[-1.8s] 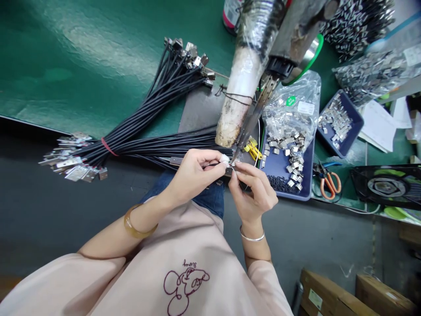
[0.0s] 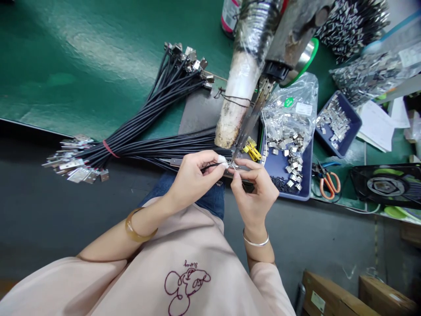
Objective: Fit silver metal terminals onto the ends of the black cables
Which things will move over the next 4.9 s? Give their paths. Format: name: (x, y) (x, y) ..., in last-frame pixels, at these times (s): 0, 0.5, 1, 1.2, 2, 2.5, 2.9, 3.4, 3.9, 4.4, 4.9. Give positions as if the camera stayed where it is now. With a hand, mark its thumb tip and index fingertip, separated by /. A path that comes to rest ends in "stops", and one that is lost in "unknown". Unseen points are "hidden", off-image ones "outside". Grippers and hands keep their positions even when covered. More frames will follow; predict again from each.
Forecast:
black cable: (208, 165) (208, 165) (208, 164) (208, 164) (209, 163) (209, 166) (210, 167) (209, 168) (203, 188) (204, 187) (208, 190)
silver metal terminal: (233, 167) (233, 166) (233, 166) (233, 166) (233, 166) (234, 165) (233, 168) (232, 169) (231, 191) (226, 189) (233, 205)
left hand: (226, 166)/(227, 172) (226, 167)/(227, 173) (226, 168)/(225, 172) (226, 168)/(225, 173) (226, 167)/(227, 171) (224, 166)/(228, 170) (224, 170)/(229, 174) (225, 171)/(228, 173) (224, 194)/(225, 199) (219, 191)/(225, 194) (230, 201)/(220, 208)
right hand: (236, 174)/(236, 178) (237, 173)/(237, 177) (235, 172)/(235, 178) (235, 173)/(236, 179) (235, 173)/(234, 179) (234, 170)/(234, 174) (233, 176)/(233, 179) (233, 175)/(232, 180) (235, 183)/(240, 188) (230, 192)/(228, 196) (269, 175)/(270, 178)

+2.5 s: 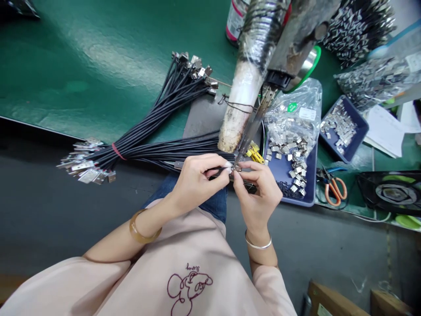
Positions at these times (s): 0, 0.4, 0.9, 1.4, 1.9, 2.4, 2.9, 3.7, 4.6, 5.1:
black cable: (212, 169) (212, 171) (212, 172) (206, 191) (207, 190) (211, 194) (213, 182) (212, 184) (212, 178) (213, 174)
silver metal terminal: (236, 169) (236, 172) (234, 173) (233, 194) (229, 192) (235, 209) (237, 176) (235, 182) (233, 174) (235, 172)
left hand: (226, 169)/(231, 173) (226, 173)/(232, 177) (227, 175)/(230, 177) (227, 198)/(227, 203) (221, 194)/(227, 197) (232, 205)/(222, 212) (231, 185)/(225, 183) (227, 186)/(223, 189) (225, 176)/(227, 180) (227, 171)/(227, 175)
right hand: (237, 173)/(236, 178) (235, 179)/(236, 183) (235, 179)/(235, 184) (238, 187)/(242, 192) (232, 195)/(230, 200) (272, 180)/(273, 182) (251, 188)/(254, 189) (238, 185)/(238, 186) (237, 180)/(237, 183) (238, 177)/(239, 182)

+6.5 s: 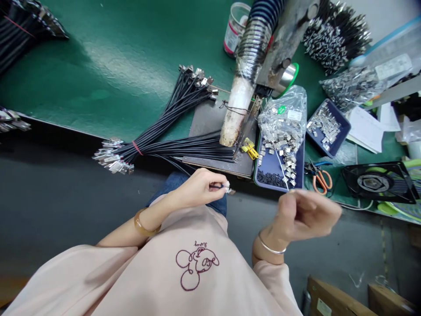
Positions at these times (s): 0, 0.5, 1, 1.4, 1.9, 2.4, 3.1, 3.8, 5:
black cable: hidden hidden (216, 189) (213, 165) (214, 168) (214, 171) (212, 164) stops
silver metal terminal: hidden hidden hidden (254, 170) (234, 167) (235, 168) (234, 167) (233, 163) (235, 162)
left hand: (224, 189)/(224, 194) (220, 159)/(220, 160) (221, 188)/(219, 194) (227, 167)/(228, 171) (232, 174)/(228, 177) (226, 177)/(225, 179) (233, 168)/(229, 170) (229, 166)/(228, 170) (228, 166)/(230, 169)
right hand: (279, 187)/(285, 184) (269, 153)/(271, 157) (274, 160)/(277, 165) (256, 173)/(257, 176) (236, 171)/(233, 172) (243, 172)/(239, 173) (237, 176)/(237, 174) (238, 171)/(238, 174) (238, 168)/(237, 170)

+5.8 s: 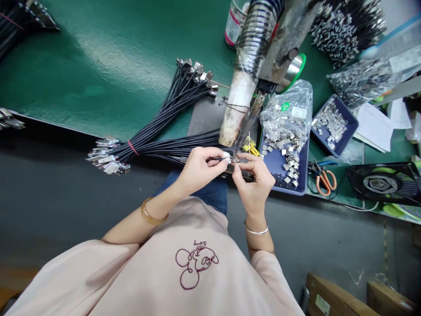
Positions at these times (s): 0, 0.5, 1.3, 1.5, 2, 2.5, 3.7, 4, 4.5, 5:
black cable: (213, 159) (214, 160) (213, 163) (213, 162) (213, 161) (213, 162) (213, 161) (214, 164) (210, 172) (212, 173)
silver metal terminal: (234, 160) (234, 160) (234, 163) (234, 161) (233, 160) (234, 163) (234, 162) (234, 162) (232, 180) (235, 177)
left hand: (228, 162)/(228, 166) (229, 162)/(229, 168) (228, 165)/(227, 170) (228, 164)/(228, 166) (230, 165)/(228, 168) (228, 165)/(228, 170) (228, 164)/(230, 164) (227, 167)/(231, 167) (226, 180)/(221, 184) (229, 181)/(227, 181)
right hand: (237, 165)/(236, 169) (236, 165)/(235, 170) (237, 169)/(235, 173) (235, 166)/(234, 172) (235, 166)/(235, 171) (236, 168)/(235, 173) (234, 168)/(233, 173) (240, 166)/(241, 169) (248, 183)/(246, 185) (266, 168)/(267, 173)

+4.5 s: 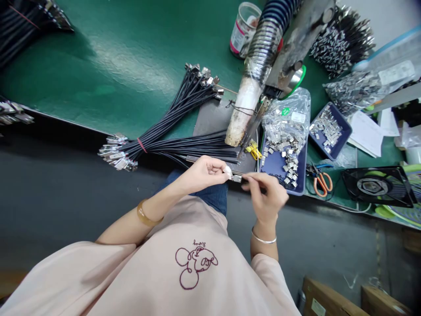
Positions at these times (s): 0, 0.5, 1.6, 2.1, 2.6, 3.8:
silver metal terminal: (237, 178) (240, 175) (238, 166) (240, 167) (238, 163) (239, 177)
left hand: (231, 178)/(226, 182) (234, 179)/(233, 179) (229, 173)/(226, 180) (233, 167)/(233, 171) (231, 163)/(235, 165) (230, 178)/(232, 182)
right hand: (252, 181)/(250, 183) (267, 169)/(268, 174) (240, 169)/(237, 177) (254, 174)/(256, 172) (241, 167)/(241, 170) (268, 185)/(270, 186)

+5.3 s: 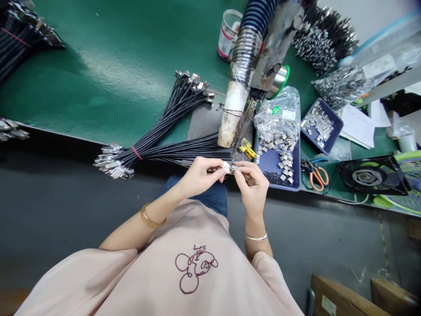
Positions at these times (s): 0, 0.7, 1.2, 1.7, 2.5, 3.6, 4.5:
left hand: (229, 170)/(223, 181) (230, 177)/(226, 182) (228, 172)/(224, 175) (229, 164)/(227, 167) (228, 167)/(230, 171) (228, 164)/(229, 168) (228, 165)/(228, 167)

